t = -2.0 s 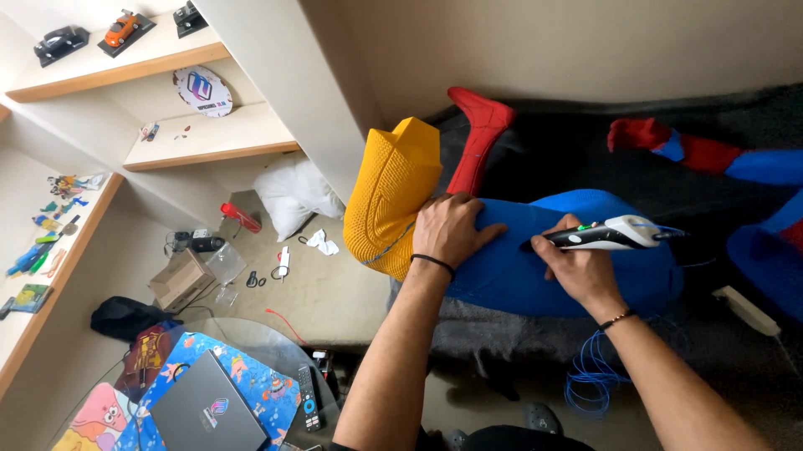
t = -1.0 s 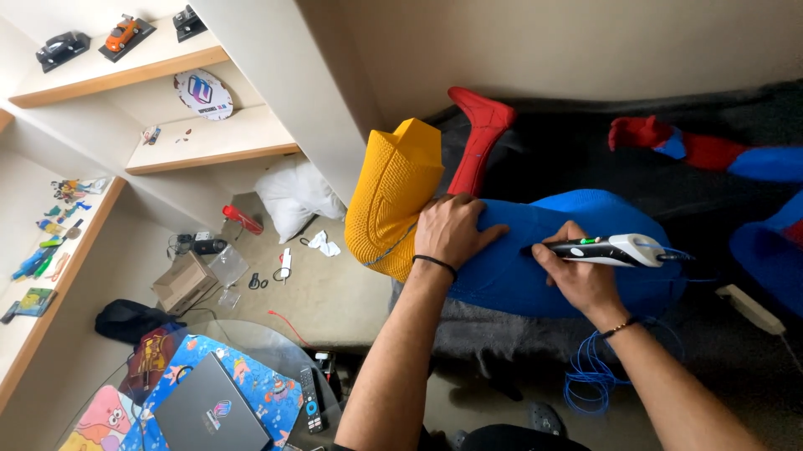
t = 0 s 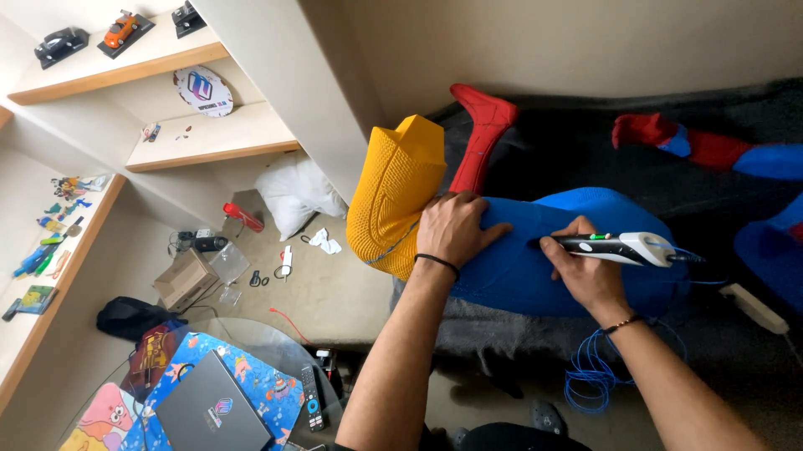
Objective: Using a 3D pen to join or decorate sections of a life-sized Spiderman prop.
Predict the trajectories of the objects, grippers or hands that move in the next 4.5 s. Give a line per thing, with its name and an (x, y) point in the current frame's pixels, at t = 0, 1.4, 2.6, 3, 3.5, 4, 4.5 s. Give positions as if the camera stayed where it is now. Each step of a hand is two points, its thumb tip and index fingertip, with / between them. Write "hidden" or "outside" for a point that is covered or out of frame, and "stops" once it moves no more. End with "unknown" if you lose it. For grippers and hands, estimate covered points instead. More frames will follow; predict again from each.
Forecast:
black and white 3D pen: (611, 248) (601, 267) (596, 276) (604, 270) (607, 260) (602, 271) (601, 272)
right hand: (541, 239)/(554, 244) (533, 257)/(545, 261) (529, 264)/(543, 267) (535, 257)/(548, 260) (540, 247)/(553, 249) (534, 255)/(549, 258) (532, 262)/(547, 257)

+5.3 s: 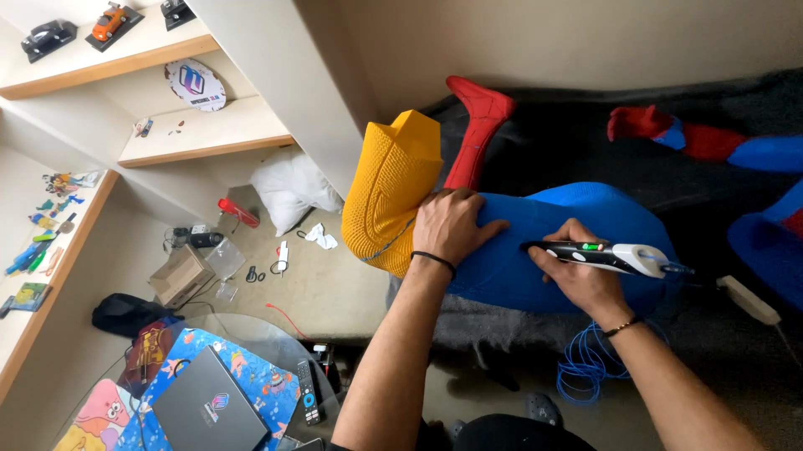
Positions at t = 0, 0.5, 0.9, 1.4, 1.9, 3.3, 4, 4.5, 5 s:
black and white 3D pen: (602, 256) (598, 240) (597, 231) (595, 234) (595, 234) (600, 241) (602, 239) (596, 254) (604, 241)

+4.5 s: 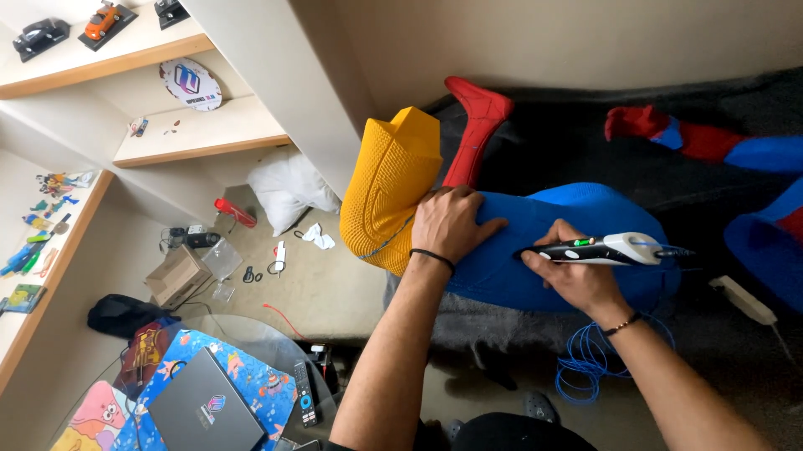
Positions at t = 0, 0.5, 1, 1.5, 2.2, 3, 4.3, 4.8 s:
black and white 3D pen: (593, 252) (601, 239) (596, 255) (584, 268) (587, 268) (592, 263) (602, 231) (599, 220)
right hand: (522, 254)/(541, 254) (529, 239)/(545, 239) (525, 249)/(542, 249) (515, 263)/(534, 261) (519, 261)/(539, 259) (524, 255)/(542, 253) (539, 226)/(557, 227) (533, 231)/(550, 232)

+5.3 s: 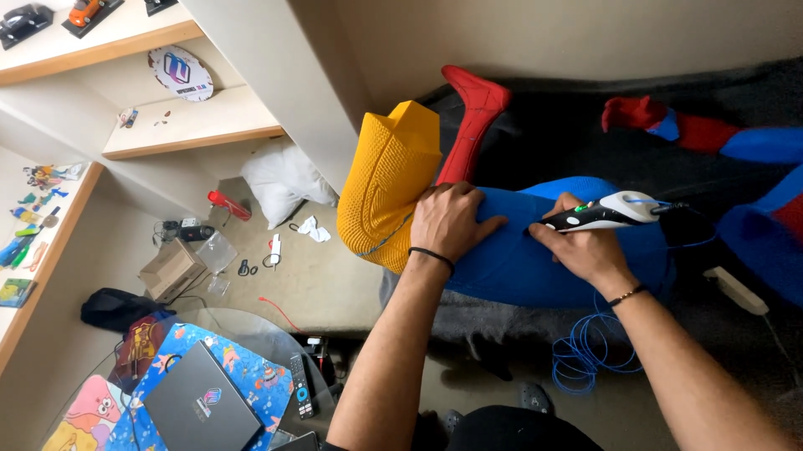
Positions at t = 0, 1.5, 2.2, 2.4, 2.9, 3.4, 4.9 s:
black and white 3D pen: (597, 214) (609, 204) (607, 214) (606, 218) (600, 222) (607, 224) (587, 262)
right hand: (530, 227)/(548, 227) (542, 211)/(560, 214) (537, 220)/(556, 222) (535, 225)/(552, 226) (530, 232)/(550, 233) (533, 229)/(550, 230) (517, 257)/(537, 256)

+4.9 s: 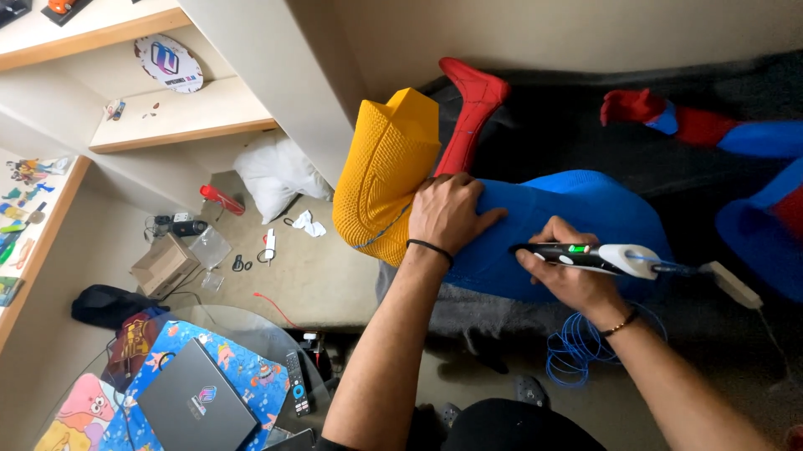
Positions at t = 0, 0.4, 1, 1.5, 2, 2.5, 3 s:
black and white 3D pen: (587, 257) (580, 273) (658, 262) (638, 279) (660, 268) (627, 333) (687, 350)
blue, red and yellow Spiderman legs prop: (511, 233) (513, 232) (500, 245) (488, 263) (502, 250) (523, 247) (558, 246)
left hand: (504, 215)/(477, 197) (506, 213)/(479, 196) (486, 249)/(453, 196) (429, 264)/(407, 230) (450, 258)/(439, 214) (494, 286)/(495, 249) (560, 330)/(585, 307)
right hand: (518, 252)/(537, 251) (510, 265)/(531, 264) (595, 252)/(604, 246) (587, 255)/(604, 247) (613, 236)/(628, 231) (585, 289)/(590, 284) (648, 303)/(647, 294)

